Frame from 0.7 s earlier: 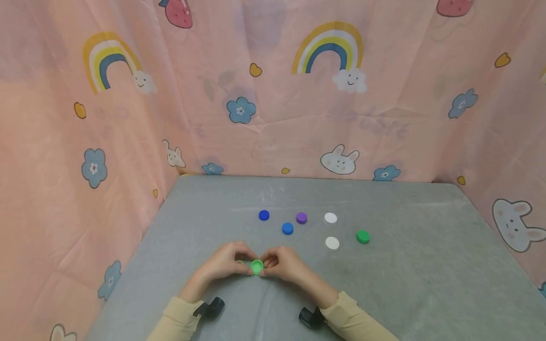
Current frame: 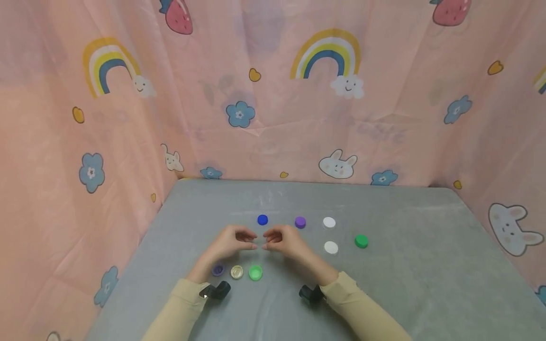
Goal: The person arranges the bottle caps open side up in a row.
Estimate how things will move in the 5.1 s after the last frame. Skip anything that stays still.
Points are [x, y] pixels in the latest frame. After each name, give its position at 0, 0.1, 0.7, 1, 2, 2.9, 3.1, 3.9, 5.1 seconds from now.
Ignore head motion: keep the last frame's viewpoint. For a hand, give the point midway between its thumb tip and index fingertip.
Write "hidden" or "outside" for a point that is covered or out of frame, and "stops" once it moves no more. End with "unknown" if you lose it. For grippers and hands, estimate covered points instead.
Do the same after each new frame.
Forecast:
dark blue bottle cap: [262, 220] [262, 220] [263, 219] [263, 219] [264, 217] [271, 232] [274, 236] [276, 252] [281, 258]
left hand: [265, 241] [264, 235] [267, 217] [269, 217] [270, 218] [278, 232] [282, 237] [283, 253] [288, 259]
right hand: [271, 240] [273, 233] [273, 215] [273, 218] [272, 218] [280, 232] [283, 237] [285, 253] [289, 259]

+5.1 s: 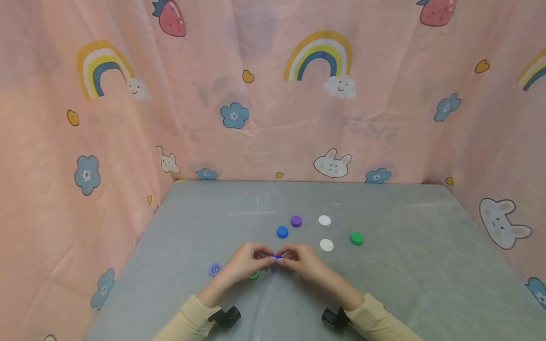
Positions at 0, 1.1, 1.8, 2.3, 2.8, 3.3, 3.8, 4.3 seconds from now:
dark blue bottle cap: [277, 257] [277, 257] [275, 254] [276, 259] [275, 268] [273, 271] stops
left hand: [284, 257] [285, 255] [282, 255] [283, 260] [282, 267] [280, 271] [280, 271] [280, 248]
right hand: [285, 258] [287, 254] [284, 255] [286, 260] [285, 268] [284, 271] [284, 272] [292, 249]

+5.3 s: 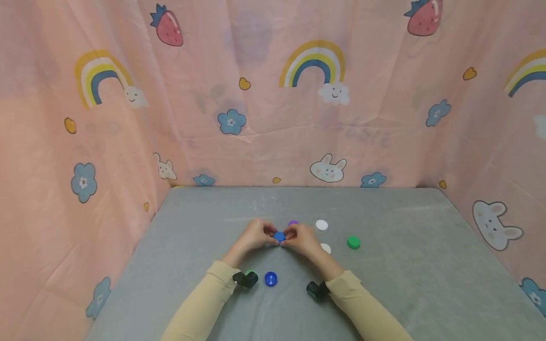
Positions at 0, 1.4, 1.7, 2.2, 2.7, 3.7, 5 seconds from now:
light blue bottle cap: [280, 237] [281, 242] [282, 249] [284, 255] [290, 261] stops
left hand: [286, 238] [288, 244] [289, 249] [292, 257] [297, 263] stops
right hand: [290, 238] [289, 244] [291, 249] [293, 257] [298, 262] [305, 260] [300, 265]

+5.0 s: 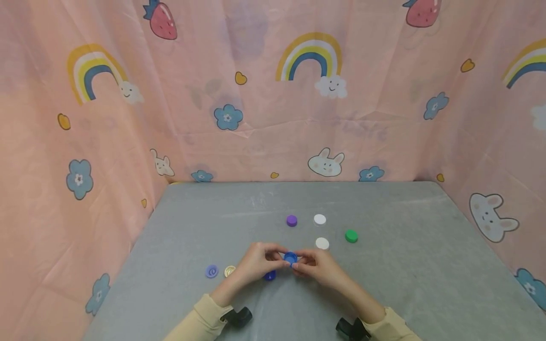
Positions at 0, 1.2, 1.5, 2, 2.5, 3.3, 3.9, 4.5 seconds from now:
light blue bottle cap: [291, 259] [290, 270] stops
left hand: [298, 257] [297, 269] [297, 270] [296, 271] [296, 268] [295, 220] stops
right hand: [298, 260] [300, 270] [300, 271] [300, 273] [302, 271] [305, 222] stops

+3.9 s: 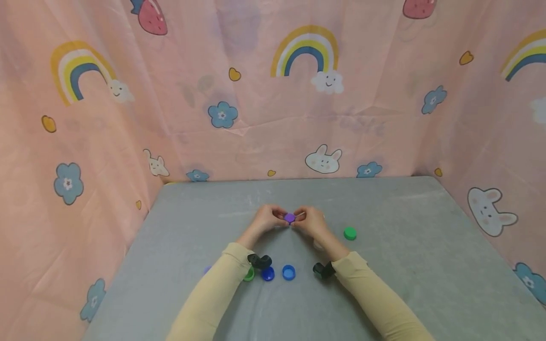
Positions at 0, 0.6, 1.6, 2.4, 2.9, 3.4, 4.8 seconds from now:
purple bottle cap: [290, 218] [290, 219] [298, 225] [304, 241] [307, 252] [309, 257] [314, 258]
left hand: [295, 219] [296, 220] [306, 227] [311, 243] [315, 254] [316, 258] [323, 257]
right hand: [301, 219] [300, 221] [307, 227] [313, 242] [316, 253] [318, 258] [324, 254]

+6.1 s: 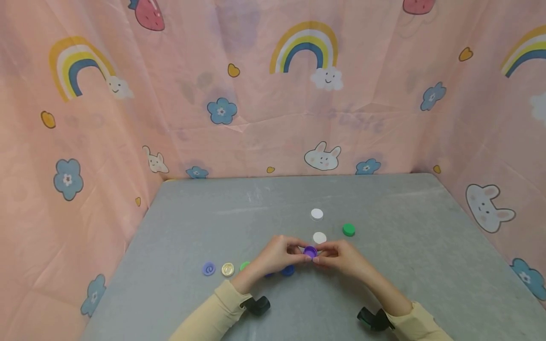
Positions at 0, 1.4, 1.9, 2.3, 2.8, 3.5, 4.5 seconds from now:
purple bottle cap: [311, 253] [310, 267] stops
left hand: [318, 254] [317, 266] [316, 266] [316, 250] [323, 239] [324, 240] [326, 242]
right hand: [320, 253] [320, 267] [321, 266] [329, 250] [334, 241] stops

